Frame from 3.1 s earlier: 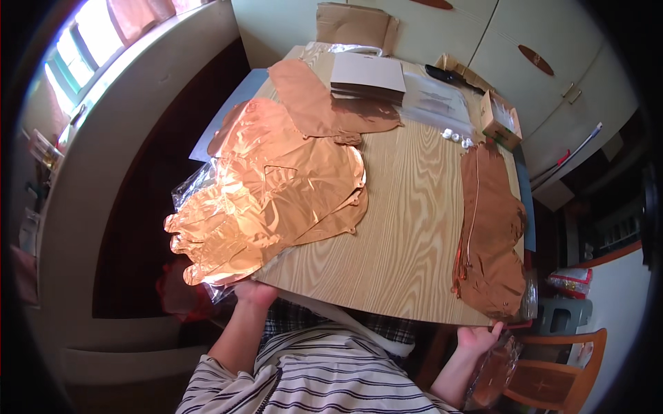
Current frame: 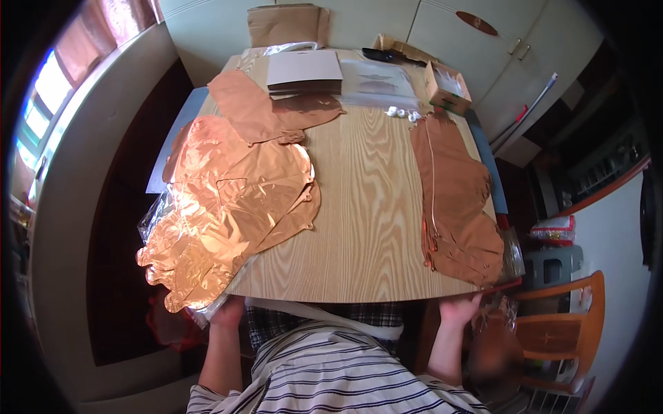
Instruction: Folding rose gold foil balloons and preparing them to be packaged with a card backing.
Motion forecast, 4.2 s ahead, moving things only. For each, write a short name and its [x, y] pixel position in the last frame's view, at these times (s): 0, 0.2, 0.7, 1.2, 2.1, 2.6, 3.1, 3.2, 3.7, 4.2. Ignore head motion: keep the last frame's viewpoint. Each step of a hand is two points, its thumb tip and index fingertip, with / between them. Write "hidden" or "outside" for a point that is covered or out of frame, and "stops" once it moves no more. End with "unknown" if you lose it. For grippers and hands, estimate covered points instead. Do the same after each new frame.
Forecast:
large rose gold foil balloon: [226, 202] [226, 202] [226, 202] [226, 202] [226, 202] [226, 202] [226, 202] [226, 202] [222, 196] [226, 118]
left hand: [201, 275]/[218, 255] [193, 268]/[215, 248] [195, 266]/[215, 246] [253, 291]/[261, 283] [268, 319]/[265, 302] [256, 332]/[249, 327] [218, 310]/[213, 299] [200, 285]/[193, 270] [176, 243]/[173, 238] [231, 219]/[214, 189]

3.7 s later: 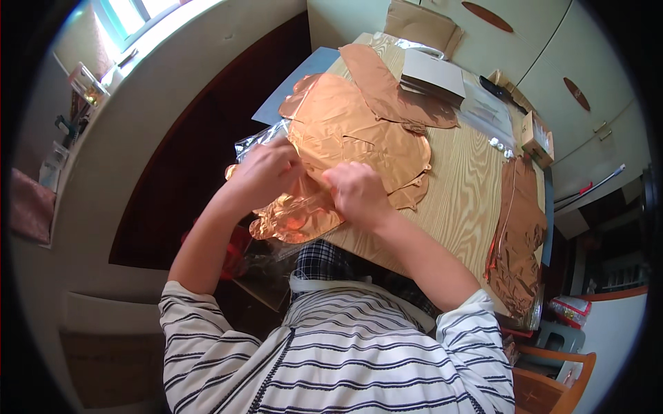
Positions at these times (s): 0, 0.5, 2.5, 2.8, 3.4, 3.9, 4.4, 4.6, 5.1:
large rose gold foil balloon: [331, 150] [369, 86] [364, 188] stops
scalloped rose gold foil balloon: [520, 233] [520, 233] [504, 234] [512, 231] [601, 325] [486, 208] [439, 189] [443, 194] [443, 194]
left hand: [297, 170]/[293, 165] [338, 173]/[330, 140] [497, 195]/[503, 186] [511, 209]/[517, 191] [503, 221]/[514, 187] [423, 163]/[432, 152] [406, 144]/[406, 137] [418, 138]/[414, 129] [412, 134]/[409, 124]
right hand: [326, 186]/[330, 173] [392, 49]/[391, 49] [515, 192]/[517, 196] [522, 193]/[522, 194] [623, 321]/[624, 309] [478, 153]/[478, 156] [456, 165]/[459, 157] [450, 178]/[463, 167] [449, 188]/[459, 172]

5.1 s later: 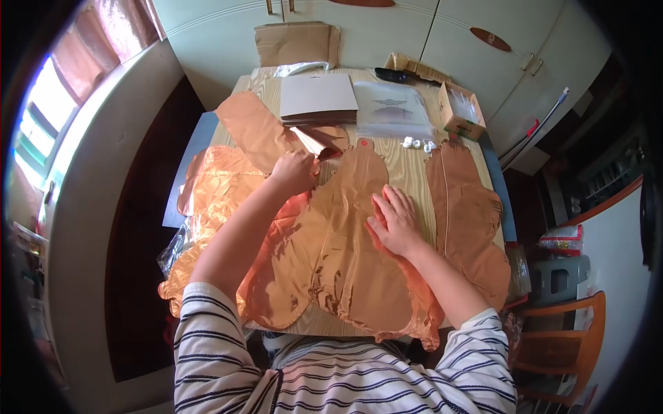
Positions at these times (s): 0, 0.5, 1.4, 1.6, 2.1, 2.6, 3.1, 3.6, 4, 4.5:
V-shaped rose gold foil balloon: [280, 138] [270, 128] [278, 139] [277, 138] [277, 136] [276, 137] [273, 126] [272, 125] [275, 131] [268, 123]
left hand: [313, 175]/[308, 164] [294, 145]/[301, 136] [289, 181]/[286, 163] [287, 169]/[286, 151] [291, 163]/[287, 156] [289, 162]/[287, 154] [290, 160]/[292, 139] [289, 149]/[292, 135] [293, 145]/[288, 145] [296, 141]/[289, 130]
right hand: [370, 219]/[376, 196] [318, 157]/[315, 143] [302, 159]/[305, 153] [304, 152]/[309, 151] [301, 160]/[309, 151] [299, 165]/[309, 149] [301, 140]/[309, 137] [302, 134]/[306, 134] [310, 144]/[308, 130] [306, 133]/[308, 129]

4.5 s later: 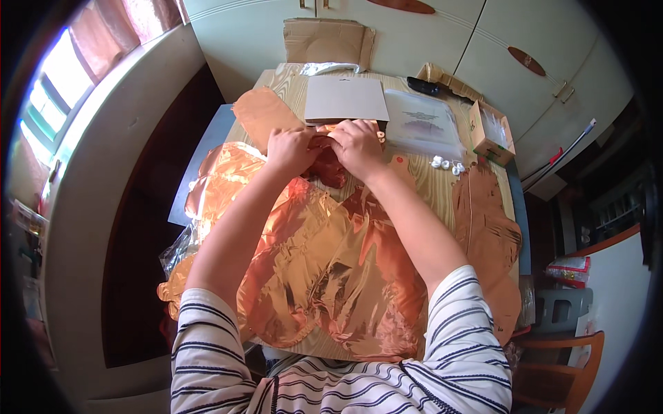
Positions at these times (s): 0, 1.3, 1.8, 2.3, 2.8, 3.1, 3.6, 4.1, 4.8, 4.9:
V-shaped rose gold foil balloon: [290, 124] [208, 9] [401, 143] [407, 230] [380, 286] [387, 286] [393, 290] [388, 282] [391, 287] [391, 287]
left hand: [319, 148]/[313, 135] outside/[172, 7] [353, 199]/[362, 182] [364, 337]/[372, 305] [334, 325]/[351, 296] [338, 322]/[349, 292] [339, 317]/[348, 287] [332, 319]/[344, 300] [334, 322]/[349, 309] [334, 321]/[348, 309]
right hand: [331, 141]/[334, 137] [327, 152]/[346, 122] [398, 118]/[395, 115] [470, 301]/[473, 293] [398, 362]/[396, 358] [406, 359]/[406, 353] [402, 361]/[401, 354] [400, 359]/[399, 350] [390, 364]/[390, 357] [390, 364]/[389, 357]

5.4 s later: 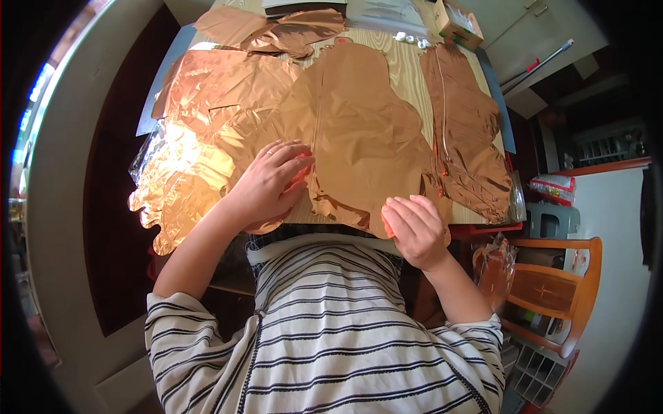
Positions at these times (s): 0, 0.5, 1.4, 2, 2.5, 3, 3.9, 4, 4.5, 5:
V-shaped rose gold foil balloon: [368, 140] [361, 139] [360, 145] [363, 143] [369, 144] [369, 152] [353, 145] stops
left hand: [299, 180]/[312, 157] [307, 188]/[317, 168] [327, 146]/[326, 121] [337, 148]/[340, 123] [349, 169]/[357, 142] [348, 176]/[355, 143] [346, 170]/[362, 144] stops
right hand: [388, 221]/[386, 208] [378, 235]/[377, 222] [378, 237]/[377, 225] [379, 238]/[377, 226] [393, 266]/[401, 254] [416, 225]/[406, 225] [370, 218]/[374, 202] [393, 197]/[397, 183] [390, 196]/[395, 171] [381, 198]/[387, 172]

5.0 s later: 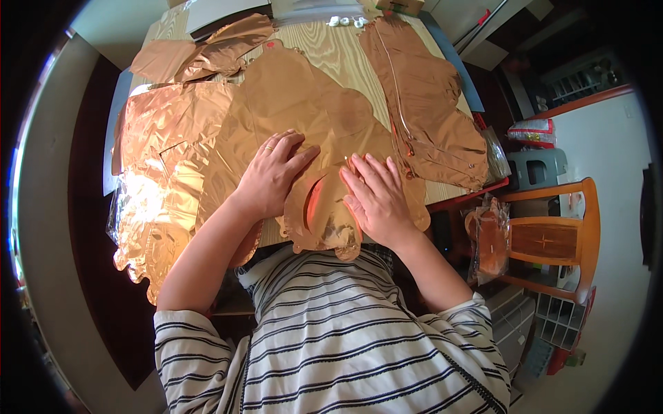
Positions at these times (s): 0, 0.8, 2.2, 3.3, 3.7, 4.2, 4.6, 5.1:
V-shaped rose gold foil balloon: [311, 145] [310, 145] [311, 146] [313, 143] [315, 137] [307, 137] [325, 147] [332, 156]
left hand: [303, 173]/[316, 146] [299, 186]/[318, 144] [320, 171]/[317, 137] [312, 169]/[323, 143] [314, 172]/[327, 146] [317, 177]/[330, 156] [332, 182]/[326, 156] [321, 189]/[327, 154]
right hand: [349, 197]/[349, 168] [350, 200]/[351, 166] [353, 208]/[348, 173] [355, 168]/[341, 153] [355, 164]/[353, 158] [372, 236]/[381, 190] [368, 222]/[378, 207] [386, 209]/[379, 212]

